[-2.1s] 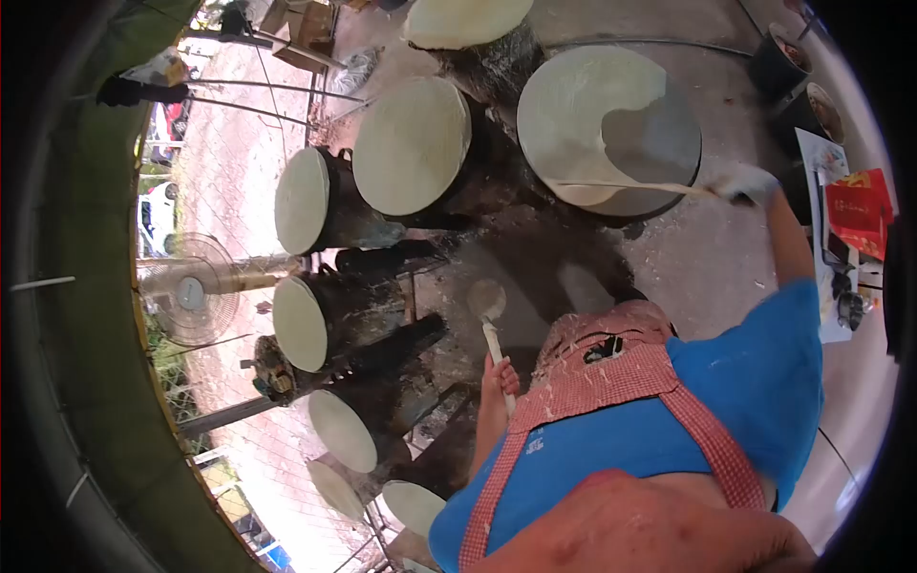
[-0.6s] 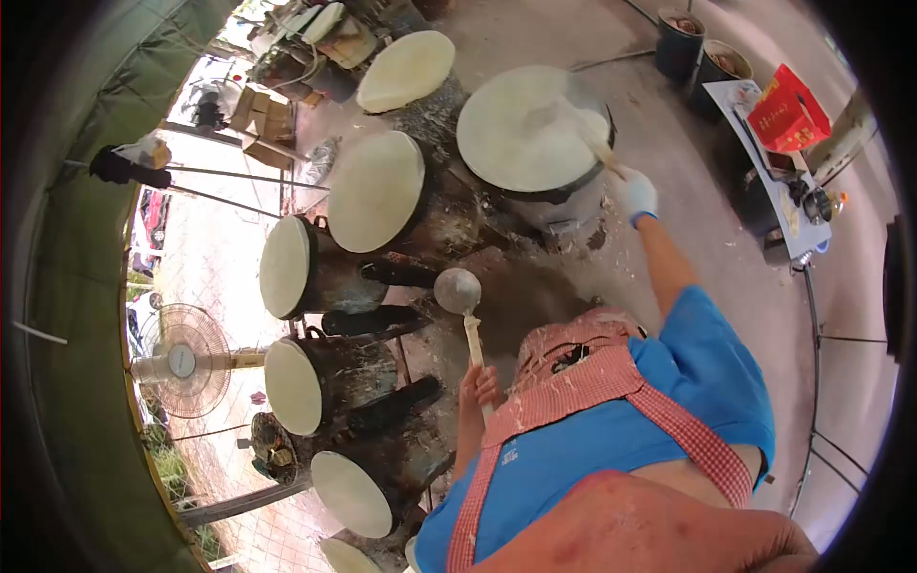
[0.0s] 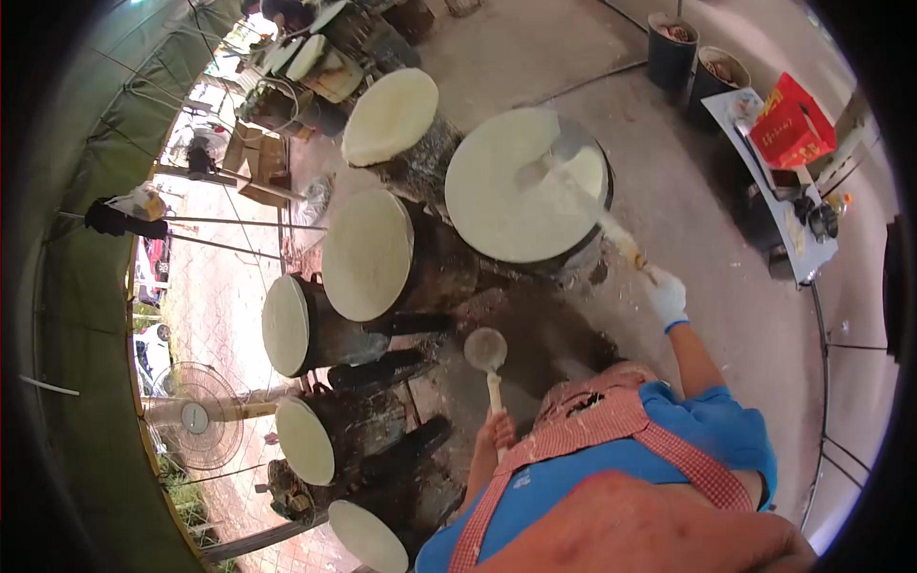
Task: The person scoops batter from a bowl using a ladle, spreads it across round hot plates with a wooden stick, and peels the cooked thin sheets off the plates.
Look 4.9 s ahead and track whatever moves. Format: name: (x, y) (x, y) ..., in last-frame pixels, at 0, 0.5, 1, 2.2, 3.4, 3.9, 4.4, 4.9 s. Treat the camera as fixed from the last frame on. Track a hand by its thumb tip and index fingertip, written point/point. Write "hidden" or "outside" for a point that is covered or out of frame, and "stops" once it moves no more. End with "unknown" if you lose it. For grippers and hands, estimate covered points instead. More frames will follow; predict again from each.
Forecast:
metal ladle with wooden handle: (493, 381) (491, 392) (458, 387) (439, 329) (379, 468) (385, 481) (383, 462) (338, 391)
long flat wooden spreading stick: (602, 219) (533, 205) (590, 168) (481, 265) (283, 388) (268, 412) (238, 313) (226, 156)
thin round cooked sheet: (305, 441) (305, 441) (305, 441) (305, 441) (305, 441) (305, 441) (266, 420) (293, 142)
left hand: (498, 410)/(492, 426) (491, 412)/(489, 426) (463, 413)/(460, 426) (444, 344)/(448, 341) (384, 473)/(387, 466) (390, 484)/(389, 479) (390, 467)/(392, 462) (341, 403)/(341, 393)
right hand: (631, 265)/(632, 256) (588, 233)/(586, 224) (615, 221)/(616, 215) (557, 313)/(554, 292) (313, 392)/(320, 385) (294, 409)/(297, 401) (244, 385)/(248, 386) (250, 123)/(252, 118)

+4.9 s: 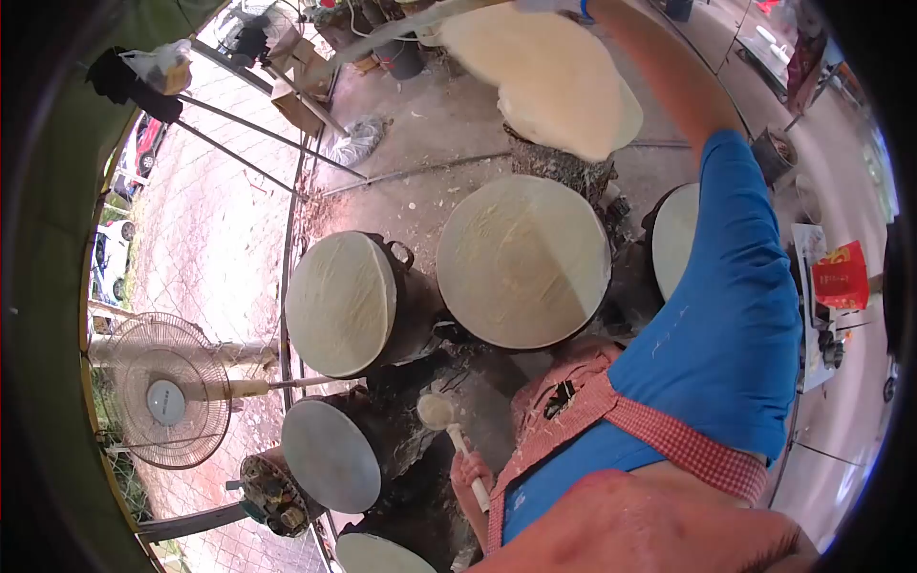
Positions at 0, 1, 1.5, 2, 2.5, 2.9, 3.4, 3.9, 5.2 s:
metal ladle with wooden handle: (456, 437) (484, 440) (564, 572) (639, 567) outside hidden outside (348, 507) (382, 527)
long flat wooden spreading stick: (423, 20) (497, 117) (398, 496) outside outside outside outside (378, 387) (313, 483)
thin round cooked sheet: (542, 74) (568, 102) stops
left hand: (457, 453)/(464, 443) (492, 460)/(494, 447) (581, 565)/(569, 562) (639, 563)/(640, 561) outside unknown
right hand: (522, 4)/outside (518, 127)/(523, 118) (426, 447)/(427, 440) outside outside outside outside (435, 375)/(438, 356) (348, 472)/(348, 463)

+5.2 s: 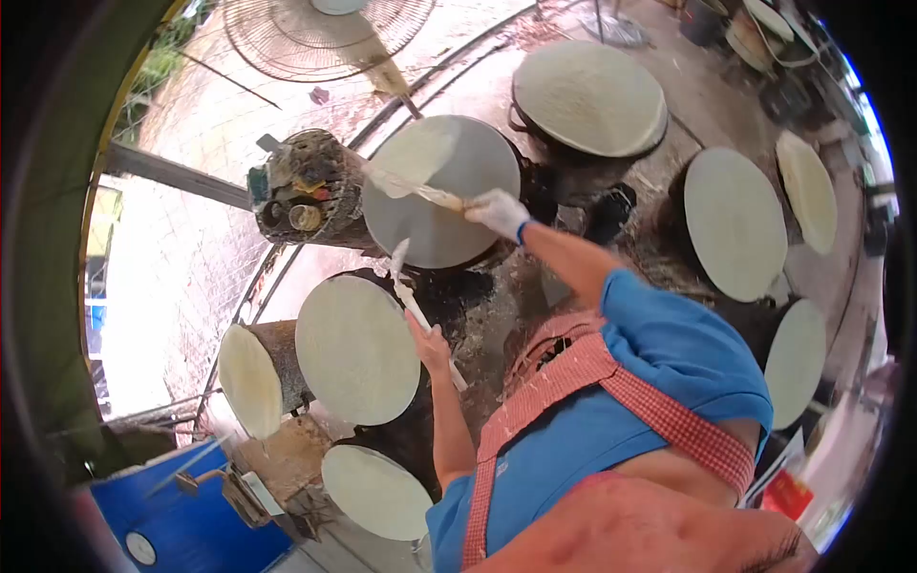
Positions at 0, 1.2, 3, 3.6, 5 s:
metal ladle with wooden handle: (411, 302) (452, 346) (477, 414) (475, 443) (507, 375)
long flat wooden spreading stick: (418, 191) (441, 133) (524, 231) (503, 260) (457, 120)
left hand: (439, 330)/(413, 314) (491, 358)/(460, 354) (495, 434)/(484, 422) (497, 469)/(492, 446) (526, 407)/(533, 415)
right hand: (480, 212)/(481, 206) (486, 142)/(481, 146) (582, 266)/(577, 256) (542, 279)/(539, 270) (501, 141)/(497, 141)

